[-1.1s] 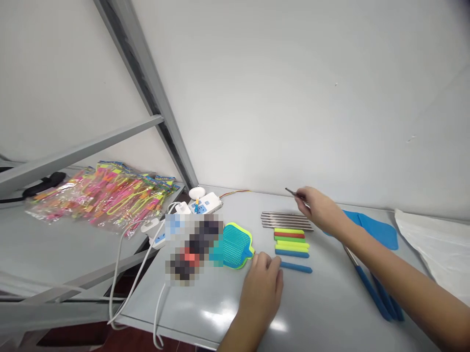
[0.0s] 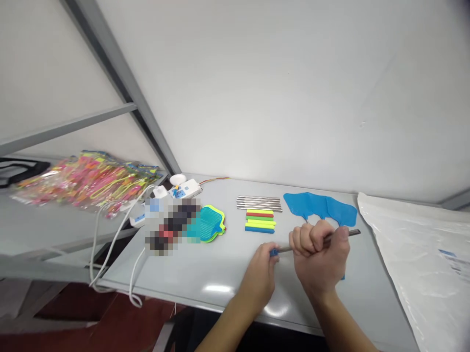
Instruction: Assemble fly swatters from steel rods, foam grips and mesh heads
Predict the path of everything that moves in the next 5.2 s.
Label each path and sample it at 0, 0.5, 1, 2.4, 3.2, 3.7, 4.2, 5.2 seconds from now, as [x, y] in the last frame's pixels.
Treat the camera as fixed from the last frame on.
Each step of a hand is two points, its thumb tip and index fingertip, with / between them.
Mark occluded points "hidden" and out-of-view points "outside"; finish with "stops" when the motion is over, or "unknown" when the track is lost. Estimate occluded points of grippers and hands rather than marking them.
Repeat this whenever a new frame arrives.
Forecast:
telescopic steel rod: [317, 242] [292, 229] [282, 238] [194, 237] [229, 232] [276, 248] [277, 252] [284, 250]
blue foam grip: [272, 254] [268, 249] [267, 257] hidden [220, 278] hidden hidden hidden
blue mesh swatter head: [205, 224] [205, 224] [205, 224] [205, 230] [298, 215] [316, 216] [311, 216] [323, 215]
left hand: [273, 256]/[279, 250] [270, 252]/[275, 251] [267, 262]/[275, 263] [194, 247]/[197, 262] [223, 240]/[229, 252] [269, 255]/[276, 265] [271, 256]/[277, 268] [286, 259]/[285, 269]
right hand: [343, 223]/[320, 252] [302, 207]/[294, 235] [276, 225]/[272, 254] [214, 235]/[218, 232] [293, 234]/[289, 237] [304, 231]/[306, 238] [300, 231]/[302, 240] [306, 232]/[310, 248]

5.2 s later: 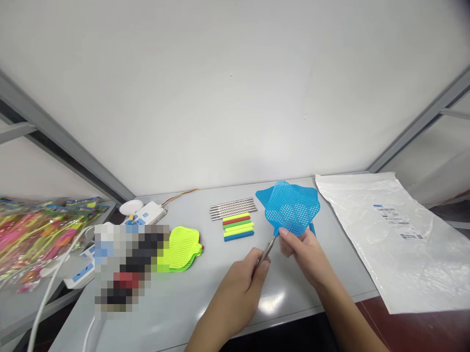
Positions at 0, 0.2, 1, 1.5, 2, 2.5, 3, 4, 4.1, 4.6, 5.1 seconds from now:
telescopic steel rod: [265, 253] [270, 252] [285, 245] [303, 240] [320, 238] [315, 232] [319, 227] [353, 219] [356, 222] [341, 222] [341, 226]
blue foam grip: hidden hidden hidden hidden hidden hidden hidden hidden [228, 263] [221, 253] [206, 265]
blue mesh swatter head: [292, 208] [293, 214] [329, 197] [368, 196] [433, 181] [407, 181] [427, 166] outside hidden hidden hidden
left hand: [268, 262]/[271, 272] [267, 258]/[270, 274] [275, 257]/[272, 275] [282, 257]/[273, 276] [276, 263]/[268, 282] [271, 258]/[269, 278] [260, 265]/[261, 281] [259, 264]/[258, 274] [242, 262]/[241, 266] [218, 254]/[220, 254] [202, 267]/[204, 263]
right hand: [281, 229]/[287, 243] [275, 233]/[273, 241] [293, 228]/[285, 239] [327, 216]/[317, 222] [385, 194]/[373, 201] [334, 218]/[322, 223] [318, 222]/[307, 226] [350, 215]/[341, 222] [359, 213]/[351, 221] [304, 226]/[297, 229] [331, 222]/[323, 226]

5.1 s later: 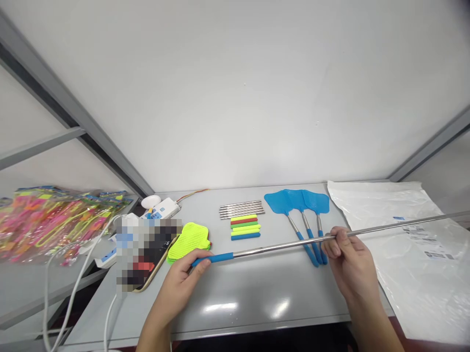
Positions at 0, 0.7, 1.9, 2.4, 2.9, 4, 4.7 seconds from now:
telescopic steel rod: [349, 234] [310, 237] [276, 242] [270, 249] [264, 246] [296, 229] [296, 221]
blue foam grip: [213, 259] hidden [204, 255] [217, 257] hidden [283, 253] [306, 244]
blue mesh swatter head: hidden [440, 205] [372, 220] [363, 234] [334, 226] [321, 192] [286, 195]
right hand: [339, 229]/[331, 232] [322, 228]/[313, 234] [304, 229]/[297, 239] [289, 239]/[277, 235] [285, 236]/[272, 238] [316, 237]/[311, 227] [309, 233]/[310, 234]

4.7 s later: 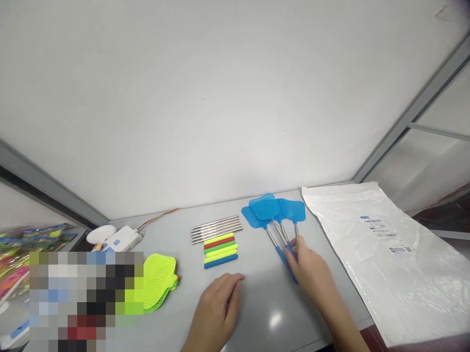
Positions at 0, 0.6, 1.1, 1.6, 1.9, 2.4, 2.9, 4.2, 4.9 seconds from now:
telescopic steel rod: [275, 237] [276, 238] [283, 241] stops
blue foam grip: [286, 262] [285, 257] [303, 271] stops
telescopic steel rod: hidden [215, 224] [215, 224] [212, 227] [215, 227] [214, 223] [236, 245] [222, 303] outside
blue foam grip: [221, 261] [221, 261] [221, 261] [223, 267] [224, 277] [225, 292] [204, 310] [217, 326] outside
left hand: [239, 287]/[246, 282] [201, 297]/[209, 294] [200, 296]/[210, 292] [210, 295]/[213, 269] [207, 293]/[212, 281] [211, 306]/[215, 298] [207, 310]/[206, 309] [221, 330]/[225, 330] [123, 323]/[167, 327]
right hand: [289, 248]/[290, 248] [289, 253]/[298, 264] [239, 247]/[234, 248] [208, 227]/[210, 228] [210, 227]/[211, 226] [205, 226]/[206, 219] [228, 222]/[232, 253] [211, 264]/[200, 297] [186, 309]/outside

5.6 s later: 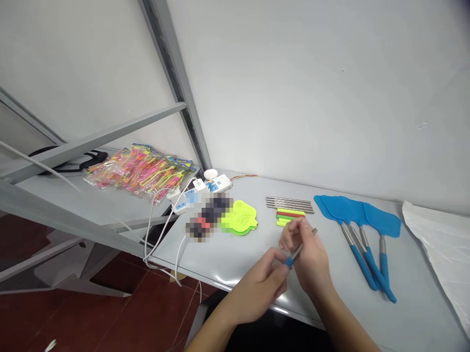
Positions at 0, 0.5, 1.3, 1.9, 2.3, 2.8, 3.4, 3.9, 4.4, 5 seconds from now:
telescopic steel rod: [301, 247] [266, 243] [221, 231] [246, 255] [259, 262] [265, 240] [272, 242] [297, 258] [311, 280] [310, 278]
blue foam grip: [289, 262] [256, 276] [219, 248] [232, 266] [243, 274] [262, 262] [266, 257] [281, 271] [292, 289] hidden
blue mesh swatter head: hidden hidden [233, 230] [238, 250] [253, 262] [288, 268] [290, 264] [337, 272] [374, 269] [365, 270]
left hand: [286, 263]/[288, 270] [262, 251]/[266, 269] [228, 240]/[234, 248] [239, 261]/[237, 268] [257, 278]/[248, 272] [272, 254]/[275, 250] [274, 250]/[278, 249] [296, 271]/[300, 267] [307, 291]/[314, 280] [303, 290]/[309, 281]
right hand: [303, 219]/[291, 231] [274, 236]/[267, 237] [251, 226]/[240, 214] [246, 233]/[240, 216] [251, 228]/[246, 219] [295, 260]/[290, 245] [286, 276]/[295, 250] [353, 260]/[348, 250] [412, 283]/[402, 275] [398, 282]/[391, 276]

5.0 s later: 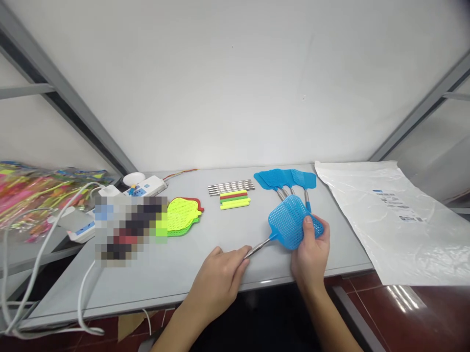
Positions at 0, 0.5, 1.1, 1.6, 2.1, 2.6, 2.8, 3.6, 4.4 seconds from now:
telescopic steel rod: [254, 250] [258, 230] [269, 250] [285, 277] [306, 268] [327, 251] [332, 250] [330, 255] [346, 265]
blue foam grip: hidden hidden [228, 332] outside outside hidden hidden hidden [166, 294]
blue mesh swatter head: [293, 222] [292, 204] [278, 219] [332, 204] [402, 186] outside outside outside outside
left hand: [248, 264]/[254, 253] [243, 240]/[249, 234] [269, 256]/[272, 275] [277, 305]/[274, 339] [266, 325]/outside [249, 337]/[244, 341] [233, 348]/[231, 348] [203, 334]/[196, 347] [165, 292]/[169, 286]
right hand: [311, 219]/[310, 219] [301, 197]/[307, 200] [271, 230]/[281, 242] [302, 236]/[297, 252] [330, 226]/[314, 236] [373, 209]/[351, 221] [390, 195]/[368, 208] [360, 222]/[343, 229] [339, 252]/[321, 258]

